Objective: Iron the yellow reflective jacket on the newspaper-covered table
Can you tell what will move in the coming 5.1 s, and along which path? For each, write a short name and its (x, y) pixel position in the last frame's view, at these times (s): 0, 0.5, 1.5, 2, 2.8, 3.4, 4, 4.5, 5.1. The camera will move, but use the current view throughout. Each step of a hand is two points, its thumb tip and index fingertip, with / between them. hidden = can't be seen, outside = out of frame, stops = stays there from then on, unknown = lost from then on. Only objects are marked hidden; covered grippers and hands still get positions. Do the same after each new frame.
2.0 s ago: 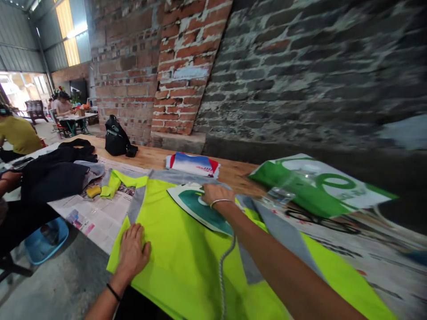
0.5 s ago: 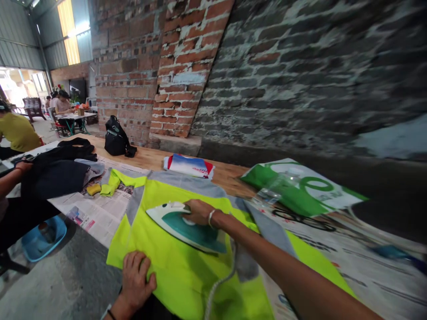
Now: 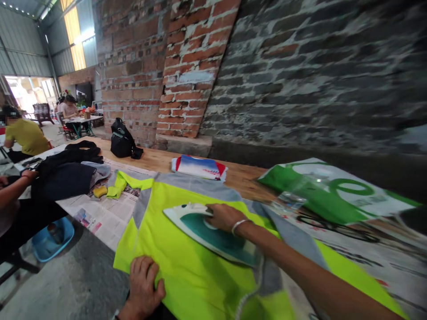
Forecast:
teal and white steam iron: (210, 231) (206, 234) (210, 222) (208, 238) (210, 255) (199, 209) (210, 259) (205, 216) (213, 253)
left hand: (154, 279)/(158, 269) (153, 277)/(157, 268) (182, 290)/(185, 285) (180, 289)/(184, 284) (178, 289)/(183, 284) (178, 291)/(184, 286) (177, 290)/(182, 284) (179, 290)/(182, 285) (177, 289)/(181, 288)
right hand: (208, 219)/(205, 218) (205, 224)/(203, 222) (212, 214)/(208, 210) (211, 229)/(205, 225) (212, 247)/(206, 243) (204, 199)/(201, 193) (212, 249)/(206, 244) (211, 206)/(208, 201) (214, 243)/(208, 239)

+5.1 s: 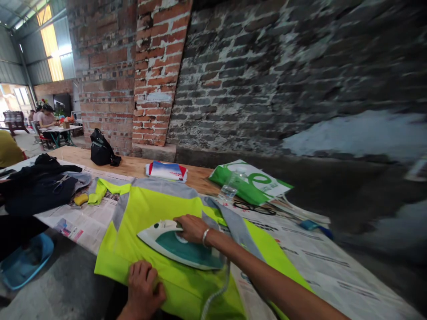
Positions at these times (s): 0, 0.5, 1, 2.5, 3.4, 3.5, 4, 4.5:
teal and white steam iron: (180, 243) (174, 217) (176, 225) (173, 222) (171, 210) (170, 214) (171, 221) (173, 209)
left hand: (154, 280)/(157, 277) (154, 280)/(157, 277) (154, 280)/(156, 277) (152, 278)/(156, 272) stops
right hand: (180, 234)/(176, 231) (174, 209)/(170, 205) (177, 216)/(173, 213) (174, 213)/(172, 209) (172, 200)/(172, 195) (171, 207)/(170, 202) (173, 213)/(171, 208) (176, 200)/(173, 196)

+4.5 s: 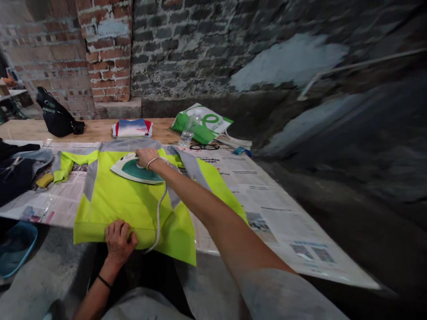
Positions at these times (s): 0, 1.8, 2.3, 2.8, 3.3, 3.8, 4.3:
teal and white steam iron: (137, 169) (137, 189) (139, 159) (139, 201) (138, 158) (140, 190) (135, 173)
right hand: (139, 160)/(136, 156) (139, 180)/(135, 176) (140, 151)/(141, 148) (139, 190)/(136, 187) (139, 151)/(139, 147) (141, 182)/(138, 178) (138, 164)/(135, 161)

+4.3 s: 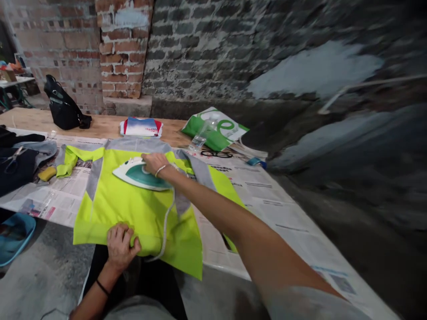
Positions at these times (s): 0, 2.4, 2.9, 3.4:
teal and white steam iron: (142, 174) (141, 183) (143, 163) hidden
right hand: (146, 165)/(143, 161) (145, 172)/(140, 168) (146, 156)/(145, 152) unknown

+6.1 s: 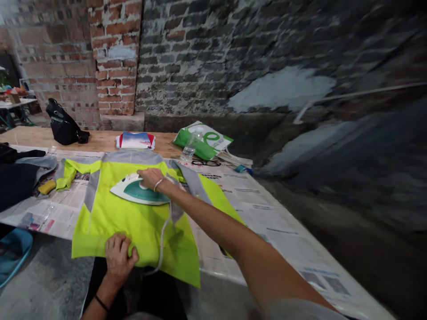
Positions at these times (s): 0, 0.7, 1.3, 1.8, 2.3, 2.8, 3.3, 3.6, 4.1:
teal and white steam iron: hidden (142, 188) (140, 183) (141, 182) (139, 211) (141, 167) (141, 216) (139, 212) (141, 170)

